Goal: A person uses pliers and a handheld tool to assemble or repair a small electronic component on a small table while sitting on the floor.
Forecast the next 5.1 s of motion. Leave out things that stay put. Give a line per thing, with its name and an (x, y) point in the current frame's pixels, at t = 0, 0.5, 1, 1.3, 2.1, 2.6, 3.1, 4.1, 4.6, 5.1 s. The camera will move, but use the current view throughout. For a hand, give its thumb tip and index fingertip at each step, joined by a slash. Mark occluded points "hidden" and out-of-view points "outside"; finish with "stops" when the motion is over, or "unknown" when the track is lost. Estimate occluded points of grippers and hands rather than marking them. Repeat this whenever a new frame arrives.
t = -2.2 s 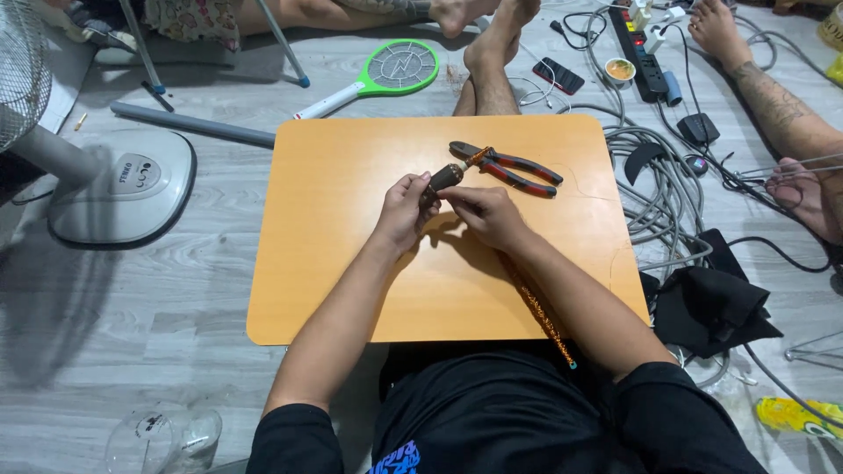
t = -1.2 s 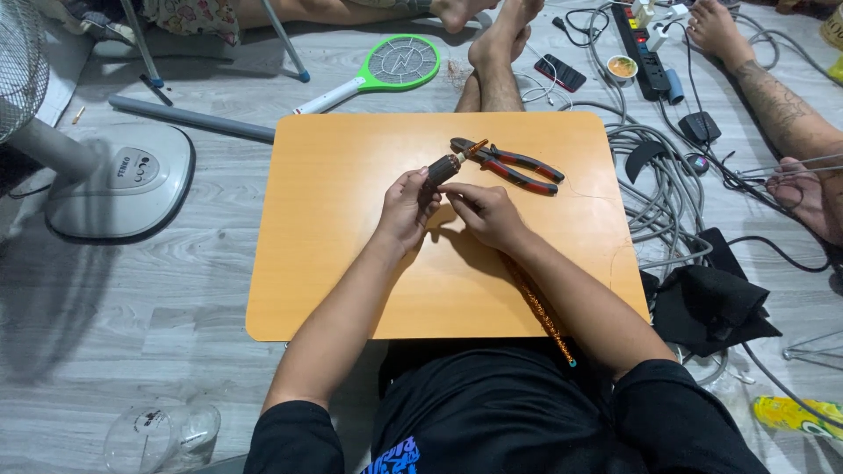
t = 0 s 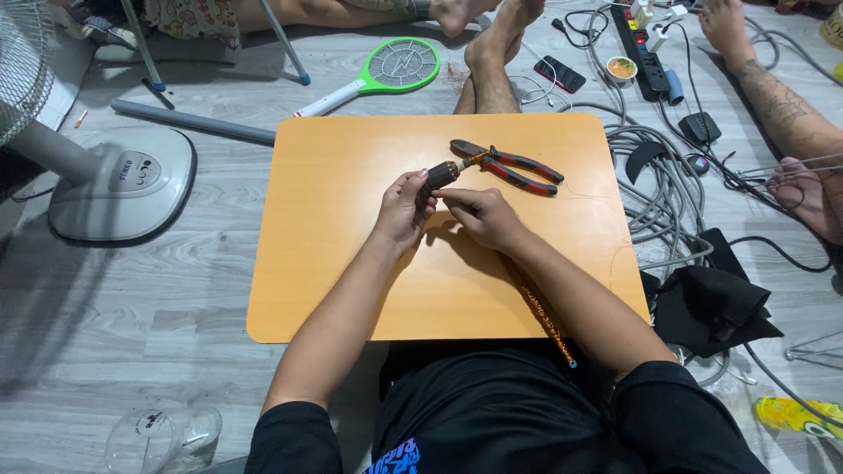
small motor armature with copper windings: (441, 175) (444, 175) (446, 180) (442, 175) (454, 199) (468, 225) (456, 196) (444, 167) stops
left hand: (424, 171)/(423, 177) (429, 174)/(427, 176) (433, 176)/(432, 177) (427, 171)/(426, 176) (442, 189)/(440, 191) (462, 231)/(461, 212) (460, 212)/(449, 189) (442, 181)/(427, 166) (430, 168)/(434, 168) (426, 166)/(427, 171)
right hand: (450, 204)/(436, 193) (452, 205)/(437, 192) (454, 208)/(438, 196) (455, 207)/(438, 194) (464, 208)/(458, 209) (470, 206)/(466, 213) (471, 186)/(466, 180) (461, 190)/(448, 181) (460, 194)/(445, 184) (453, 204)/(434, 186)

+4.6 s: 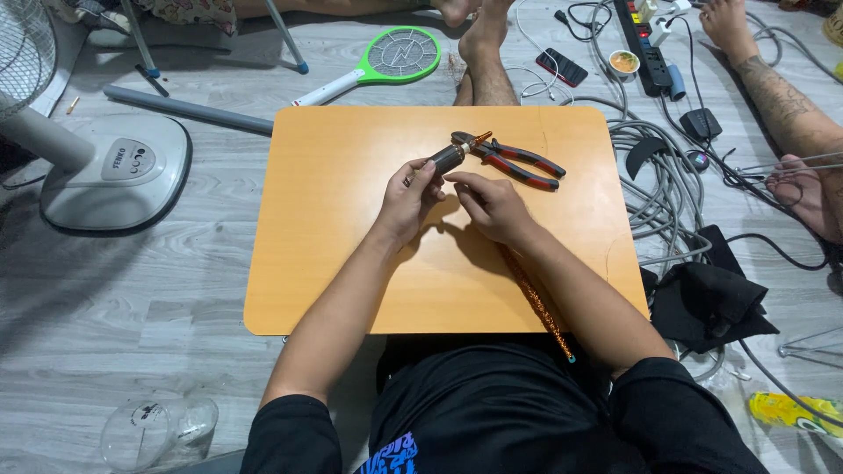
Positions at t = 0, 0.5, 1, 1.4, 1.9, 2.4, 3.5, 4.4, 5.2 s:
small motor armature with copper windings: (447, 159) (442, 164) (442, 162) (435, 165) (463, 200) (468, 228) (441, 200) (445, 193) (457, 185)
left hand: (431, 161)/(435, 162) (427, 160)/(428, 165) (427, 160)/(429, 167) (416, 156)/(425, 173) (449, 187)/(443, 200) (458, 221)/(458, 220) (457, 214)/(450, 190) (455, 208)/(446, 186) (455, 202)/(444, 184)
right hand: (461, 188)/(446, 178) (454, 199)/(435, 180) (455, 196)/(436, 179) (454, 192)/(440, 188) (471, 201)/(455, 199) (465, 208)/(461, 210) (457, 197)/(448, 189) (464, 190)/(454, 184) (463, 194)/(446, 185)

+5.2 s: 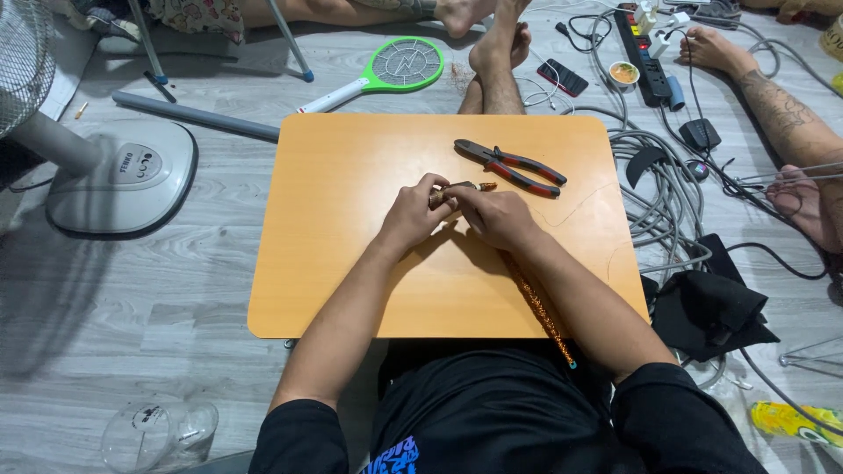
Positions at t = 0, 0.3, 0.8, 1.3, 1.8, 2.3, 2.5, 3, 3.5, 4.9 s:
small motor armature with copper windings: (458, 190) (457, 190) (458, 188) (456, 185) (451, 169) (449, 165) (446, 167) (442, 170) (443, 167) (453, 195)
left hand: (456, 206)/(445, 188) (455, 205)/(445, 187) (453, 205)/(447, 184) (452, 200)/(447, 178) (443, 177)/(439, 167) (430, 167)/(438, 166) (426, 168)/(436, 167) (423, 168)/(431, 169) (423, 168)/(431, 165) (440, 182)/(447, 187)
right hand: (464, 198)/(448, 189) (465, 201)/(449, 190) (464, 201)/(448, 191) (464, 201)/(449, 187) (464, 196)/(458, 176) (457, 200)/(446, 186) (457, 201)/(445, 188) (457, 202)/(443, 187) (457, 203)/(442, 185) (464, 197)/(491, 220)

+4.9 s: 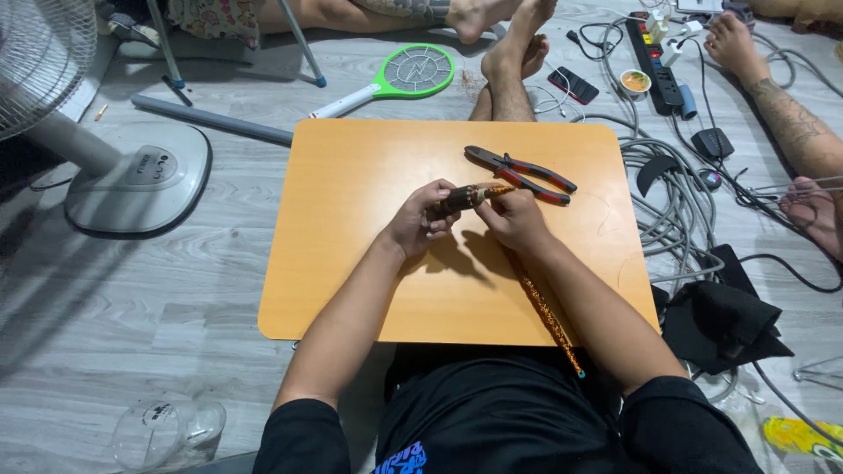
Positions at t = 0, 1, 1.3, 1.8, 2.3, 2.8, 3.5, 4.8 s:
small motor armature with copper windings: (460, 199) (472, 229) (472, 236) (472, 234) (473, 237) (478, 233) (471, 225) (449, 171)
left hand: (447, 186)/(454, 191) (461, 219)/(464, 216) (459, 228)/(463, 224) (458, 225)/(462, 224) (459, 226)/(460, 225) (465, 224)/(466, 222) (463, 224)/(469, 215) (452, 183)/(441, 162)
right hand: (471, 201)/(497, 224) (474, 205)/(464, 201) (476, 216)/(466, 209) (474, 213)/(469, 211) (473, 212)/(466, 207) (477, 210)/(475, 206) (473, 206)/(468, 199) (466, 206)/(461, 198)

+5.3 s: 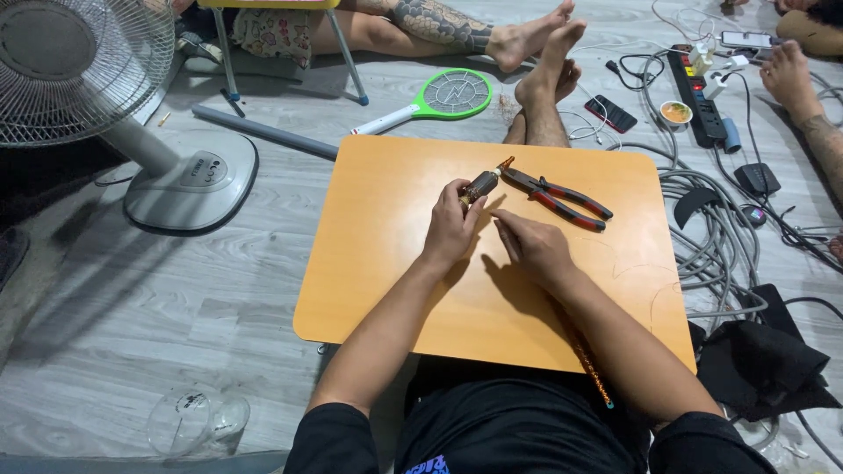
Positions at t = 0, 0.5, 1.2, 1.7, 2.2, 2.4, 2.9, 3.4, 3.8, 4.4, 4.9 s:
small motor armature with copper windings: (482, 184) (483, 182) (482, 183) (485, 178) (474, 183) (477, 194) (481, 213) (482, 215) (482, 216) (462, 187) (469, 195)
left hand: (483, 197)/(468, 183) (480, 194)/(468, 181) (475, 195)/(471, 186) (470, 192)/(471, 182) (458, 179)/(472, 173) (457, 185)/(477, 193) (485, 193)/(484, 216) (490, 216)/(481, 222) (492, 222)/(485, 226) (469, 185)/(466, 190) (490, 204)/(478, 195)
right hand: (502, 224)/(497, 213) (502, 225)/(494, 208) (503, 227)/(491, 208) (499, 229)/(486, 211) (503, 221)/(491, 207) (505, 220)/(497, 208) (545, 182)/(536, 180) (600, 165)/(587, 162) (623, 161)/(608, 158) (618, 160)/(607, 155) (578, 167)/(593, 143)

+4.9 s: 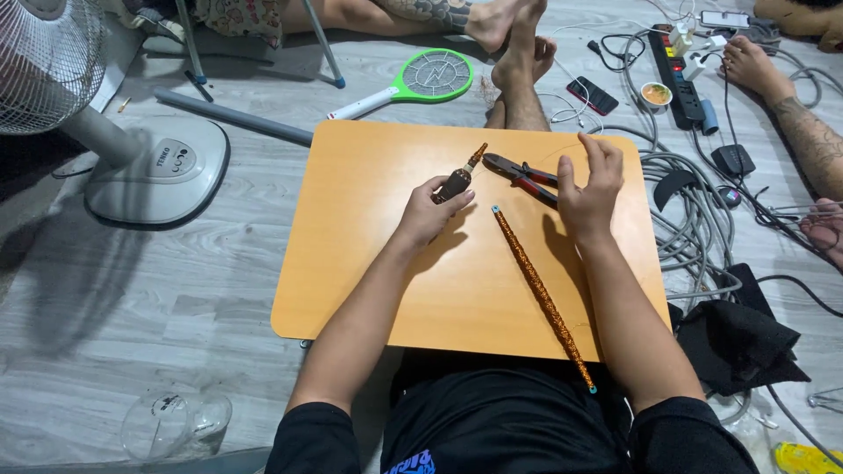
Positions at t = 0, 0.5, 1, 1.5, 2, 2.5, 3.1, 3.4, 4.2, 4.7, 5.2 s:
small motor armature with copper windings: (454, 184) (460, 196) (475, 214) (466, 204) (456, 202) (455, 202) (467, 195) (465, 192) (472, 210) (465, 203) (465, 203)
left hand: (476, 193)/(463, 184) (487, 211)/(475, 197) (489, 239)/(483, 213) (482, 227)/(474, 205) (468, 215)/(467, 205) (469, 215)/(466, 205) (485, 210)/(475, 195) (481, 206)/(472, 193) (487, 240)/(481, 209) (479, 229)/(474, 205) (477, 229)/(476, 205)
right hand: (564, 155)/(578, 131) (497, 210)/(501, 170) (585, 146)/(575, 149) (633, 144)/(620, 143) (604, 138)/(614, 128) (613, 142)/(621, 134) (525, 186)/(520, 178) (520, 188)/(513, 186) (536, 182)/(545, 180) (584, 148)/(594, 160) (579, 151)/(590, 163)

